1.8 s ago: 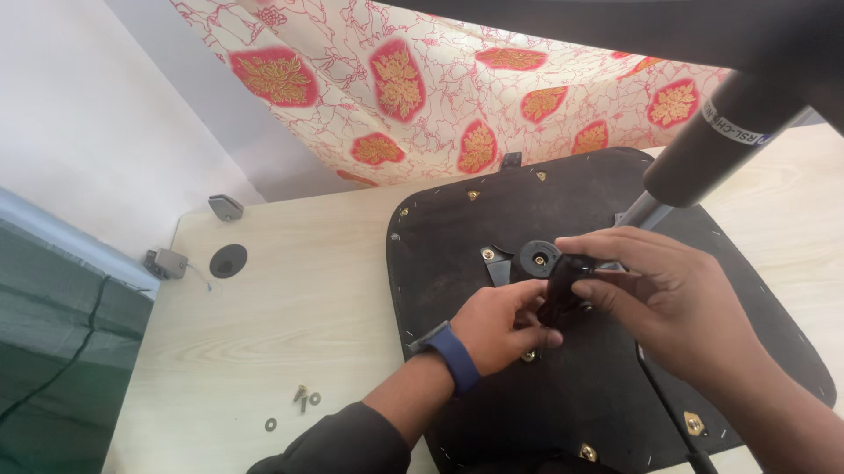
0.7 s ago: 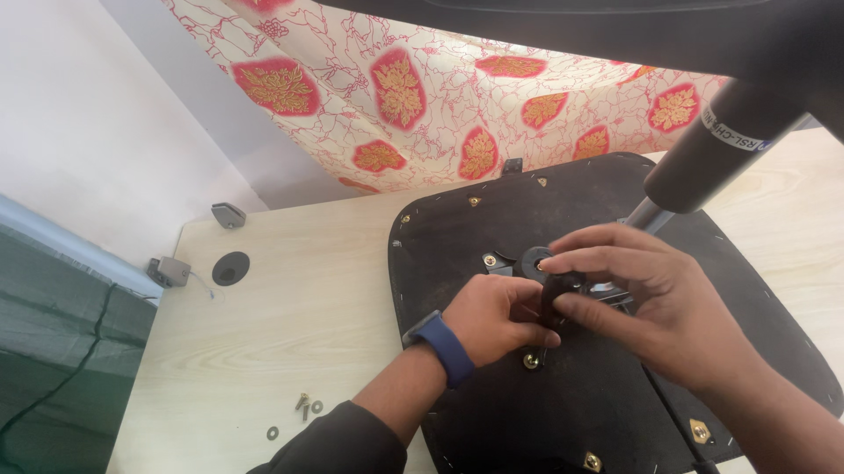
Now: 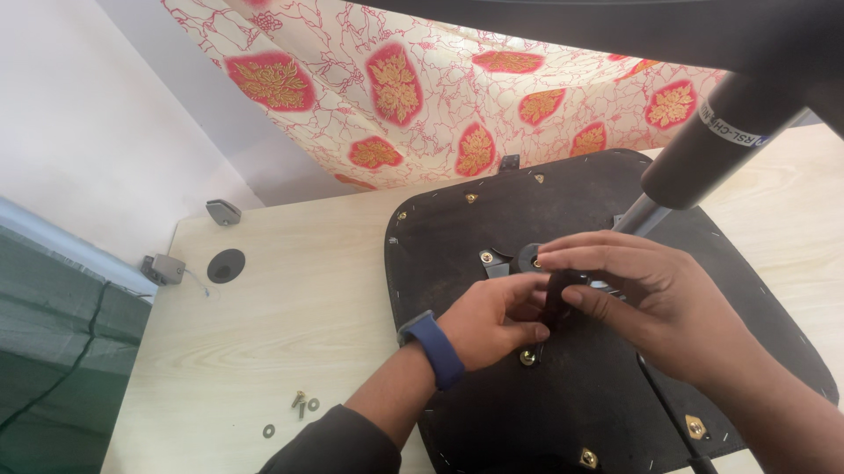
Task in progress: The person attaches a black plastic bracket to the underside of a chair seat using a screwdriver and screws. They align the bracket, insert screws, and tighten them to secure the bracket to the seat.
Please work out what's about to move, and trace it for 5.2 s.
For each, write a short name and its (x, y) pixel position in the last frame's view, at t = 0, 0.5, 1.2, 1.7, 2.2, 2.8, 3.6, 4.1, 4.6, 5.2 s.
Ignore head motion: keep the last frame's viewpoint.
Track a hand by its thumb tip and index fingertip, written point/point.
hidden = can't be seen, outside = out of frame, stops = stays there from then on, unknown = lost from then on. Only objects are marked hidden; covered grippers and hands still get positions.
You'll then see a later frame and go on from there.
black-handled screwdriver: (557, 298) (567, 285) (555, 300) (561, 296) (552, 292) (552, 275) (562, 283) (574, 282) (560, 279) (554, 288)
left hand: (548, 332)/(565, 286) (555, 334)/(558, 295) (548, 337)/(565, 307) (555, 335)/(554, 304) (551, 329)/(563, 301) (548, 320)/(545, 300) (552, 314)/(559, 292) (554, 321)/(555, 299) (552, 327)/(555, 296) (551, 319)/(561, 288)
right hand: (570, 301)/(550, 266) (577, 293)/(564, 234) (577, 302)/(551, 275) (564, 300)/(554, 261) (566, 293)/(543, 260) (553, 290)/(542, 243) (572, 284)/(549, 248) (570, 287)/(568, 233) (572, 279)/(551, 228) (573, 288)/(548, 262)

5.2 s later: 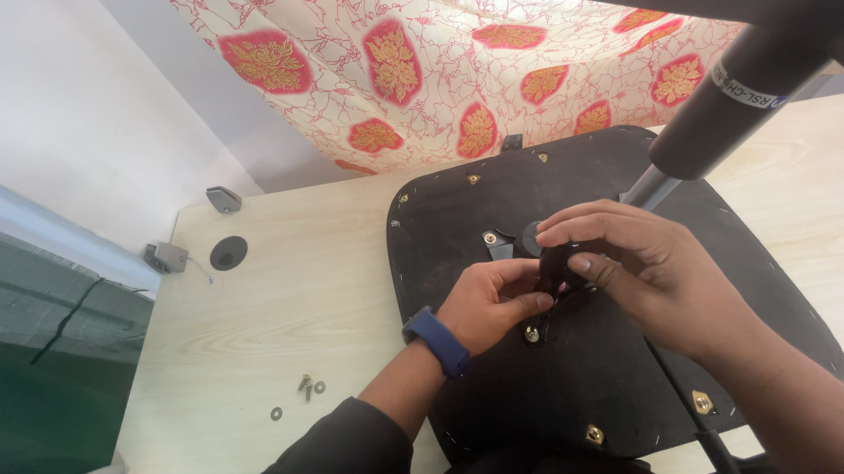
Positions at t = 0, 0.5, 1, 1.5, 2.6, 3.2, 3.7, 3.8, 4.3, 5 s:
left hand: (550, 302)/(561, 271) (557, 307)/(564, 285) (551, 315)/(551, 288) (551, 314)/(545, 287) (551, 320)/(551, 287) (547, 315)/(560, 286) (542, 310)/(552, 280) (544, 314)/(547, 282) (550, 316)/(543, 286) (546, 313)/(549, 284)
right hand: (573, 268)/(548, 243) (568, 274)/(550, 227) (561, 282)/(544, 239) (559, 284)/(543, 245) (559, 281)/(545, 239) (563, 280)/(540, 235) (575, 264)/(557, 222) (568, 273)/(551, 230) (556, 272)/(549, 236) (569, 263)/(542, 227)

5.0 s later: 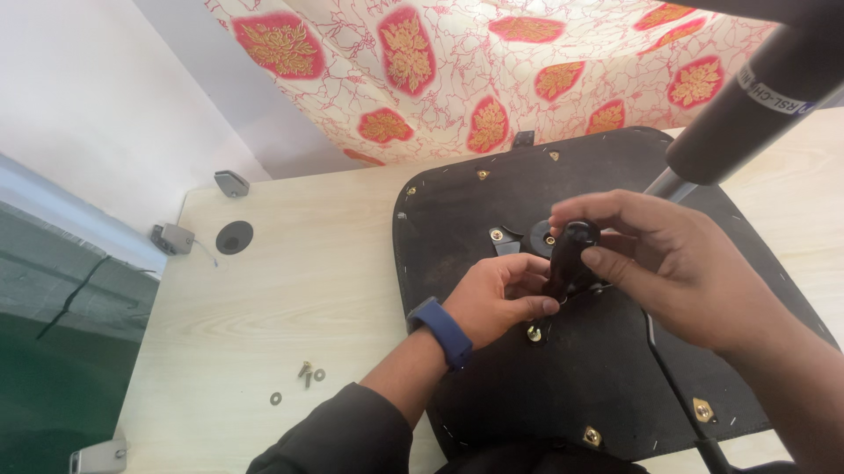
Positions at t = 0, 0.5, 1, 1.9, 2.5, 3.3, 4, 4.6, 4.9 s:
black-handled screwdriver: (567, 259) (565, 260) (571, 258) (573, 264) (584, 254) (579, 250) (561, 259) stops
right hand: (585, 258)/(558, 219) (581, 261)/(568, 224) (582, 249)/(576, 227) (587, 246)/(553, 227) (560, 258)/(546, 207) (571, 252)/(570, 199) (563, 276)/(537, 215) (560, 267)/(550, 220) (574, 256)/(543, 212)

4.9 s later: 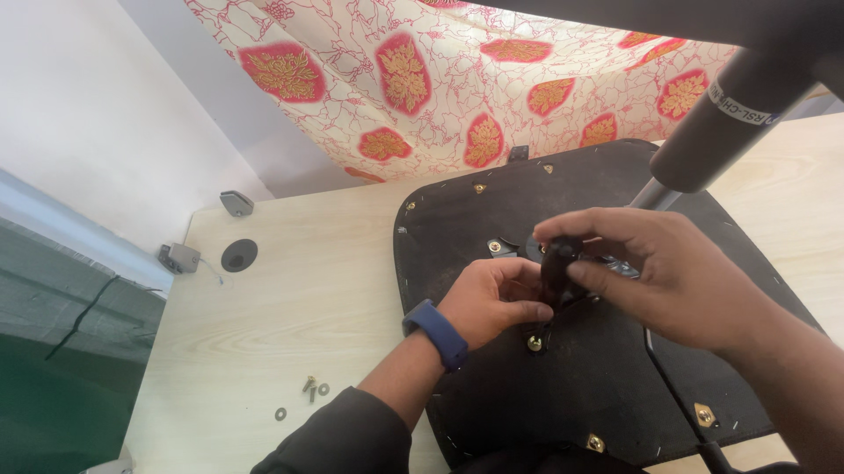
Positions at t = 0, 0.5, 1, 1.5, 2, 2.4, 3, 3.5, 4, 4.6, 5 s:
black-handled screwdriver: (557, 270) (553, 272) (555, 268) (556, 274) (553, 279) (545, 276) (550, 279) (574, 265) (587, 266) (577, 260) (571, 264)
brass screw: (535, 342) (535, 342) (535, 342) (535, 342) (535, 342) (534, 347) (532, 344) (528, 335) (414, 324) (331, 358) (334, 359)
left hand: (553, 314)/(558, 282) (555, 321)/(558, 294) (551, 316)/(556, 286) (552, 326)/(556, 291) (547, 327)/(558, 290) (534, 352)/(535, 317) (530, 352)/(532, 340) (533, 346)/(524, 332) (417, 329)/(417, 317) (338, 362)/(334, 354) (347, 355)/(341, 339)
right hand: (567, 272)/(536, 230) (555, 277)/(531, 234) (553, 271)/(538, 228) (568, 271)/(549, 244) (569, 277)/(542, 249) (562, 275)/(529, 235) (551, 288)/(541, 239) (591, 266)/(585, 222) (606, 262)/(600, 221) (595, 259)/(589, 218) (587, 263)/(582, 225)

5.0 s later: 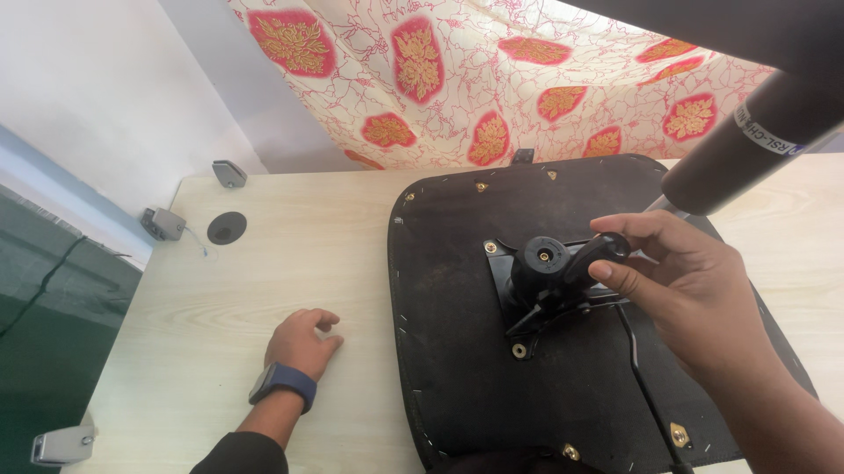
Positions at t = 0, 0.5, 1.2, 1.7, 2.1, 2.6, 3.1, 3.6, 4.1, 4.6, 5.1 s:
black-handled screwdriver: (580, 270) (580, 277) (592, 278) (589, 277) (578, 267) (566, 260) (573, 256) (597, 208) (575, 209) (551, 205) (551, 201)
metal washer: (518, 350) (518, 350) (528, 350) (465, 360) (426, 366) (385, 373) (385, 373) (385, 373) hidden hidden hidden
left hand: (338, 339)/(333, 323) (413, 301)/(417, 294) (525, 366)/(528, 352) (458, 324)/(453, 320) (381, 323)/(378, 316) (378, 337)/(381, 329) (421, 298)/(399, 303) (425, 304)/(411, 312) (442, 329)/(421, 316) (495, 279)/(499, 247) (502, 276)/(512, 257)
right hand: (596, 270)/(595, 232) (591, 280)/(589, 244) (598, 285)/(598, 247) (595, 283)/(595, 247) (587, 275)/(589, 223) (576, 265)/(575, 223) (581, 258)/(585, 219) (629, 191)/(645, 163) (588, 193)/(596, 165) (554, 196)/(559, 167) (553, 192)/(559, 161)

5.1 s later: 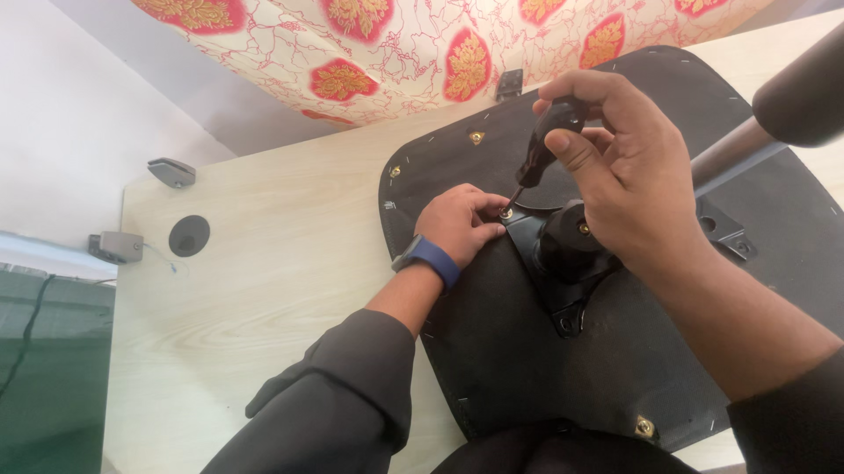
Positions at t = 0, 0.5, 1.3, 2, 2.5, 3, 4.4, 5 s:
black-handled screwdriver: (545, 146) (530, 146) (525, 145) (507, 137) (502, 128) (477, 145) (503, 125) (489, 134)
left hand: (502, 231)/(509, 207) (502, 222)/(504, 209) (514, 200)/(509, 151) (503, 176)/(510, 162) (508, 173)/(494, 163) (499, 182)/(494, 161) (496, 161)/(504, 152) (476, 162)/(479, 137)
right hand: (546, 134)/(547, 93) (540, 130)/(526, 96) (508, 143)/(510, 130) (473, 126)/(477, 132) (475, 140)/(481, 101) (468, 162)/(461, 120) (479, 150)/(514, 91) (491, 152)/(490, 107)

